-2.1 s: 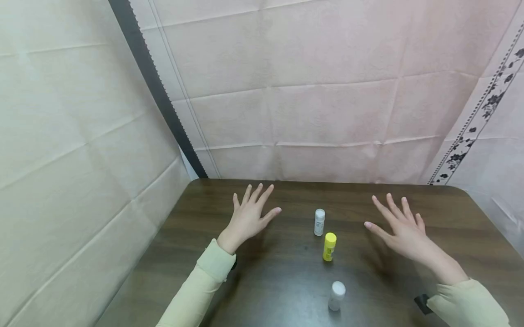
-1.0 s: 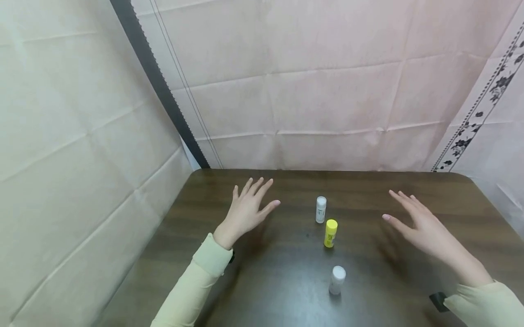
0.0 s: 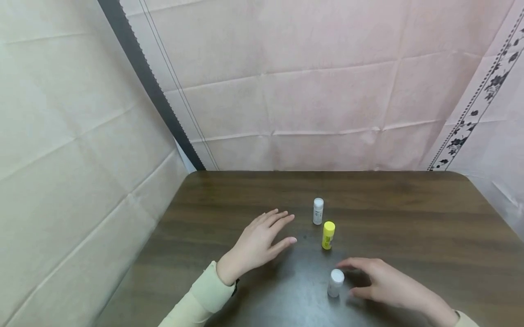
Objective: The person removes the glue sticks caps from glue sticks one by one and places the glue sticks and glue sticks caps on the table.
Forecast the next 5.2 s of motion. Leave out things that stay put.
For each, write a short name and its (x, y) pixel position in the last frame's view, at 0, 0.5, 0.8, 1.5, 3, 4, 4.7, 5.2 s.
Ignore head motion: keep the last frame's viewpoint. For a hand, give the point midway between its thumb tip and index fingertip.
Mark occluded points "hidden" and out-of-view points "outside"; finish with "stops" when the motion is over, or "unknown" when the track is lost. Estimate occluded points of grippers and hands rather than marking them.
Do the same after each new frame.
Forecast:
large white glue stick: (335, 285) (334, 285) (333, 285) (336, 267) (347, 234) (335, 238) (333, 247) (330, 248)
clear glue stick cap: (337, 276) (337, 277) (336, 276) (340, 260) (353, 220) (336, 222) hidden hidden
left hand: (293, 228) (294, 237) (292, 238) (291, 240) (270, 193) (338, 200) (333, 232) (328, 234)
right hand: (339, 281) (329, 291) (329, 293) (328, 274) (340, 241) (329, 244) (327, 246) (325, 251)

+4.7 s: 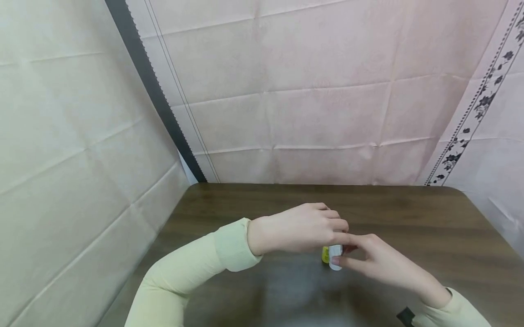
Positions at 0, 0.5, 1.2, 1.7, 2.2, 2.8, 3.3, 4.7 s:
large white glue stick: (336, 255) (332, 256) (332, 257) (331, 260) (326, 263) stops
left hand: (335, 240) (330, 242) (325, 243) (324, 250) (316, 256) (316, 260) (322, 257) (318, 245)
right hand: (329, 254) (327, 259) (328, 265) (327, 268) (323, 272) stops

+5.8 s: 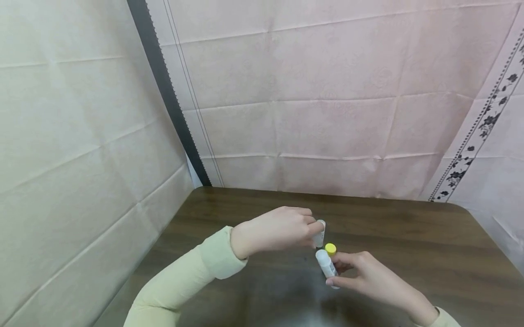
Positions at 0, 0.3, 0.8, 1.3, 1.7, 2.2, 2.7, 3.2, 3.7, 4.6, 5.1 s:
large white glue stick: (327, 267) (330, 266) (344, 266) (348, 269) (347, 270) (340, 268) (351, 268) (389, 274) (426, 278) (429, 291) (437, 290)
clear glue stick cap: (318, 237) (291, 223) (238, 218) (226, 239) (223, 258) (220, 266) stops
left hand: (309, 238) (293, 228) (239, 222) (227, 243) (223, 259) (221, 269) (221, 271) stops
right hand: (325, 278) (326, 276) (339, 277) (344, 279) (343, 280) (336, 278) (345, 276) (383, 280) (417, 283) (423, 290) (427, 291)

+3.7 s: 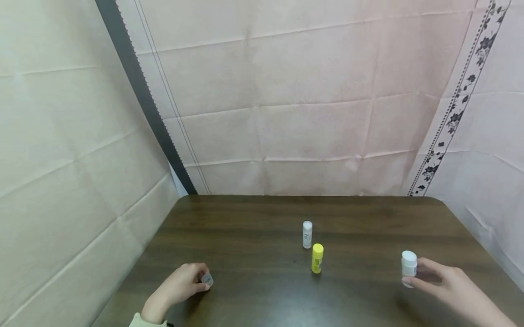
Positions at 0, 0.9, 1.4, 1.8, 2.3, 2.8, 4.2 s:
large white glue stick: (409, 268) (413, 281) (420, 280) stops
left hand: (208, 284) (208, 285) (208, 284) (208, 285) (208, 283) (211, 249) (261, 251)
right hand: (402, 275) (408, 282) (412, 282) (414, 283) (414, 280) (427, 254) (338, 240)

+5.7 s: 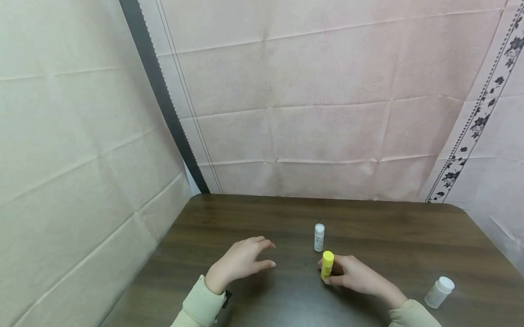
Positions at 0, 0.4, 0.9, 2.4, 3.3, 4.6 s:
yellow glue stick: (327, 268) (327, 268) (327, 259) (333, 229) (329, 233) (319, 246)
yellow glue stick cap: (328, 256) (329, 257) (328, 244) (318, 216) hidden hidden
left hand: (273, 257) (273, 258) (274, 258) (269, 237) (310, 220) (306, 237)
right hand: (318, 274) (320, 275) (322, 264) (330, 239) (323, 241) (315, 255)

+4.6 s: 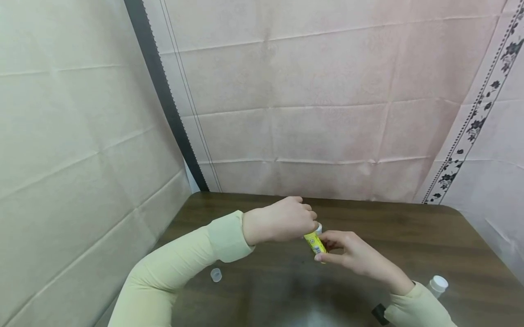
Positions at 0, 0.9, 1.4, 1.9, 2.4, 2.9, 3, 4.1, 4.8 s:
yellow glue stick: (316, 244) (318, 243) (311, 246) (307, 252) (314, 249) (314, 248) (314, 248) (313, 247) (319, 247)
left hand: (304, 235) (308, 227) (302, 235) (298, 248) (305, 238) (306, 246) (306, 245) (301, 232) (288, 220)
right hand: (313, 253) (313, 251) (307, 253) (303, 263) (309, 255) (308, 257) (308, 257) (309, 253) (315, 254)

